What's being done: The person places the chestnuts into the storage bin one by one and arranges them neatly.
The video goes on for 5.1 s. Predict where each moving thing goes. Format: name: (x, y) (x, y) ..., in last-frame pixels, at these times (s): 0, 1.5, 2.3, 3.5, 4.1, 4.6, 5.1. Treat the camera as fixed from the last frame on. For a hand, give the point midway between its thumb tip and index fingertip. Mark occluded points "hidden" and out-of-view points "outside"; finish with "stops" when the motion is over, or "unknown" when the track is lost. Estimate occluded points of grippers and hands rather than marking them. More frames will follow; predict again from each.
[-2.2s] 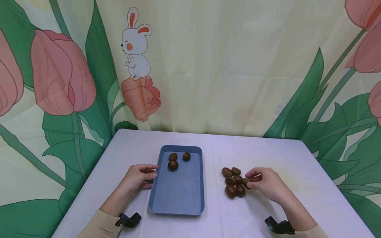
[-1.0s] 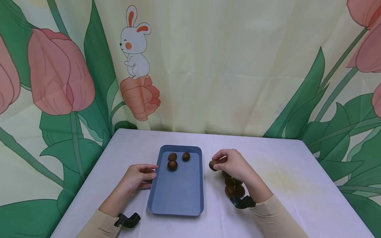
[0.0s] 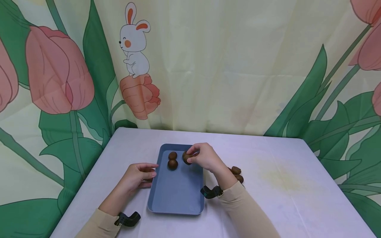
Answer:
right hand: (188, 159) (186, 164) (195, 160) (231, 163) (240, 167) (238, 170) (237, 170)

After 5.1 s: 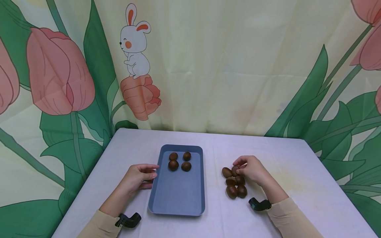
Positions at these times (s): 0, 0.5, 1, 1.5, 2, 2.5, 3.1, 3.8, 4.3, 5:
brown chestnut: (236, 171) (235, 167) (226, 166) (212, 165) (199, 164) (185, 166) (177, 174) (174, 177) (172, 175) (172, 174)
right hand: (238, 170) (236, 167) (228, 165) (213, 164) (201, 163) (187, 165) (178, 173) (174, 176) (174, 173) (177, 170)

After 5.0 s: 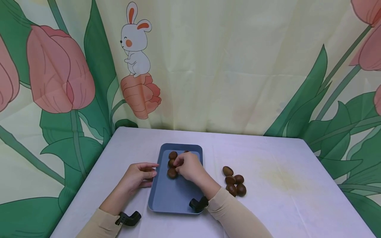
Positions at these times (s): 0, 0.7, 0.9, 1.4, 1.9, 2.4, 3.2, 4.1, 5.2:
brown chestnut: (239, 179) (239, 179) (239, 179) (239, 179) (239, 179) (239, 179) (238, 178) (240, 175) (220, 169)
right hand: (177, 169) (187, 164) (191, 164) (205, 163) (223, 165) (238, 168) (241, 178) (242, 176) (223, 169)

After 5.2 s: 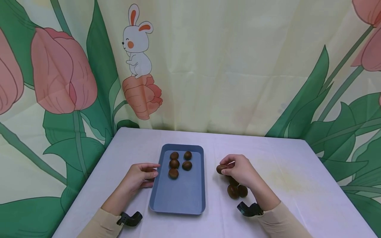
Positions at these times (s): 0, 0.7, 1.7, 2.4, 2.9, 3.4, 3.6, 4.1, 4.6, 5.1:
brown chestnut: (221, 169) (201, 165) (185, 168) (186, 174) stops
right hand: (224, 170) (203, 165) (187, 169) (188, 175) (188, 172) (190, 167) (192, 167) (201, 167) (213, 168) (224, 171)

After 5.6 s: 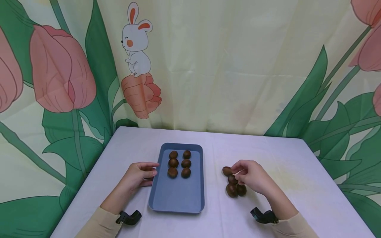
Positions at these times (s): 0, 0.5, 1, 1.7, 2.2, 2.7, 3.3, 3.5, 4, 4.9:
brown chestnut: (241, 190) (241, 190) (241, 190) (242, 191) (242, 189) (241, 185) (235, 175) (231, 173) (221, 169) (204, 164)
right hand: (237, 175) (243, 182) (242, 187) (242, 190) (243, 188) (243, 184) (237, 175) (232, 173) (222, 168) (205, 163)

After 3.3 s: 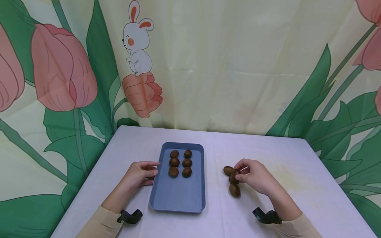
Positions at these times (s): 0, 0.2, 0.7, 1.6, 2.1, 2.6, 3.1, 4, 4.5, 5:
brown chestnut: (236, 175) (232, 173) (222, 169) (205, 164) (193, 163) (183, 168) (176, 174) (173, 182) stops
right hand: (238, 175) (233, 173) (223, 168) (206, 163) (195, 163) (183, 167) (175, 174) (172, 184) (172, 183) (173, 178)

